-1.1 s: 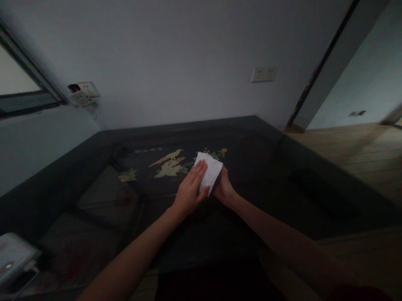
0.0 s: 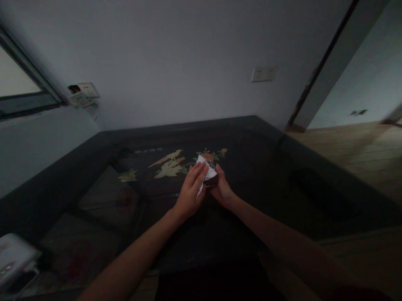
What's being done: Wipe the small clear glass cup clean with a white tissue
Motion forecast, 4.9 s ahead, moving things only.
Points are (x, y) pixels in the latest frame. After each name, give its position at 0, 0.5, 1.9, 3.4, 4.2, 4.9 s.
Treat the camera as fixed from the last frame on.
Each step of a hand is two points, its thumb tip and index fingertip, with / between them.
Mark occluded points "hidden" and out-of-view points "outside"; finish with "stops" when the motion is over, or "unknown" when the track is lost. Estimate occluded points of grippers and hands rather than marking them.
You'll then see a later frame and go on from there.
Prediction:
small clear glass cup: (212, 179) (218, 167) (211, 178) (216, 170) (210, 177) (216, 171)
left hand: (204, 185)/(209, 168) (207, 190)/(214, 172) (203, 186)/(209, 167) (202, 186)/(212, 172) (200, 181)/(207, 165) (205, 191)/(217, 176)
right hand: (215, 163)/(202, 167) (225, 159)/(211, 161) (216, 165)/(203, 167) (223, 161)/(209, 165) (215, 166)/(203, 170) (220, 163)/(207, 169)

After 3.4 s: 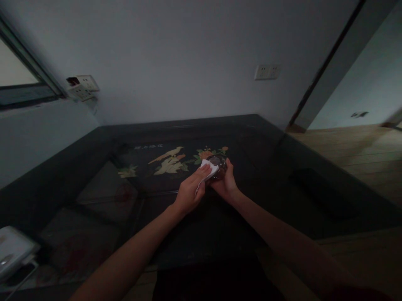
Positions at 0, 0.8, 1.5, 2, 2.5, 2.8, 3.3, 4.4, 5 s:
small clear glass cup: (218, 167) (211, 174) (217, 169) (210, 176) (216, 170) (217, 170) (215, 171) (216, 171) (211, 174)
left hand: (203, 183)/(214, 169) (202, 179)/(209, 162) (207, 188)/(219, 173) (202, 178)/(208, 161) (202, 181)/(210, 169) (206, 186)/(216, 170) (202, 181)/(210, 167) (203, 183)/(212, 169) (203, 180)/(208, 165)
right hand: (225, 158)/(210, 163) (217, 163)/(204, 167) (222, 161)/(209, 166) (214, 165)/(204, 168) (224, 160)/(211, 167) (222, 162)/(209, 166) (223, 159)/(208, 167) (223, 160)/(211, 168) (216, 162)/(204, 168)

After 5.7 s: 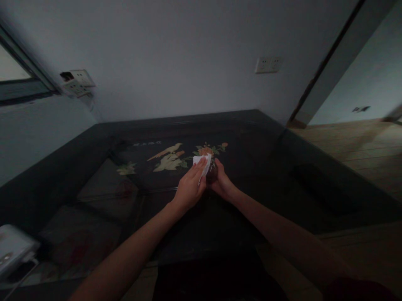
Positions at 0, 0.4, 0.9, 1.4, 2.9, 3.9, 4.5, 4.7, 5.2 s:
white tissue: (203, 165) (207, 172) (202, 166) (208, 169) (206, 168) (205, 169) (206, 172) (208, 169) (204, 169)
left hand: (204, 177)/(210, 161) (205, 181)/(214, 170) (203, 177)/(210, 163) (208, 183)/(217, 168) (207, 181)/(214, 166) (205, 180)/(213, 165) (204, 180)/(212, 168) (206, 181)/(216, 167) (202, 177)/(209, 168)

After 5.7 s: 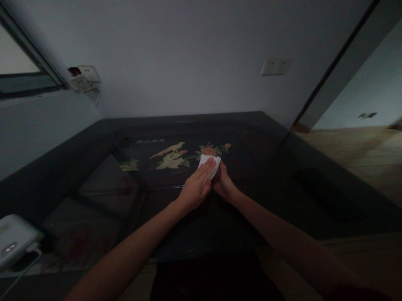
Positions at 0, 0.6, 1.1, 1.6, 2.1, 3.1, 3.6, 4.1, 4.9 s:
white tissue: (210, 166) (211, 174) (207, 165) (211, 167) (209, 172) (210, 169) (213, 168) (216, 172) (214, 168)
left hand: (208, 180)/(217, 163) (208, 180)/(215, 173) (206, 176)/(213, 163) (209, 180)/(218, 166) (207, 181)/(215, 170) (207, 179)/(214, 167) (211, 182)/(222, 167) (212, 186)/(224, 174) (211, 182)/(222, 166)

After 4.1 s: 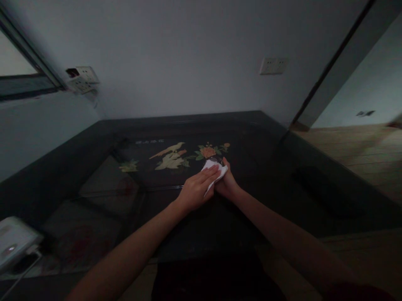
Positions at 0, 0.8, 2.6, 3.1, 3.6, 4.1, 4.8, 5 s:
white tissue: (215, 171) (213, 167) (206, 165) (215, 171) (214, 168) (212, 170) (207, 167) (206, 166)
left hand: (211, 185)/(223, 173) (211, 181)/(222, 165) (204, 176)/(209, 161) (214, 185)/(223, 169) (215, 182)/(222, 164) (212, 183)/(217, 168) unknown

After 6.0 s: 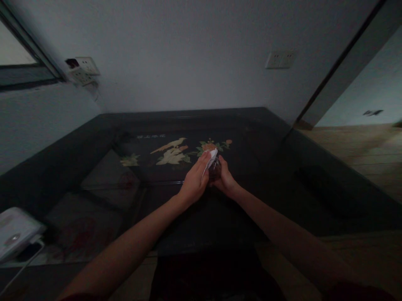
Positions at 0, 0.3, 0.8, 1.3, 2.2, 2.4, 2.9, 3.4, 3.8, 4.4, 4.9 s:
small clear glass cup: (215, 169) (214, 170) (212, 171) (214, 168) (217, 164) (221, 162) (223, 152) (244, 148) (238, 157) (235, 159) (235, 159)
white tissue: (210, 159) (212, 161) (209, 158) (219, 169) (206, 162) (213, 165) (208, 167) (214, 177) (218, 181) stops
left hand: (206, 170)/(213, 154) (211, 175)/(221, 158) (205, 167)/(211, 153) (220, 186)/(230, 168) (208, 173)/(207, 154) (214, 180)/(216, 158) (203, 170)/(210, 161) (209, 169)/(210, 167) (208, 177)/(207, 160) (212, 184)/(221, 176) (219, 191)/(224, 181)

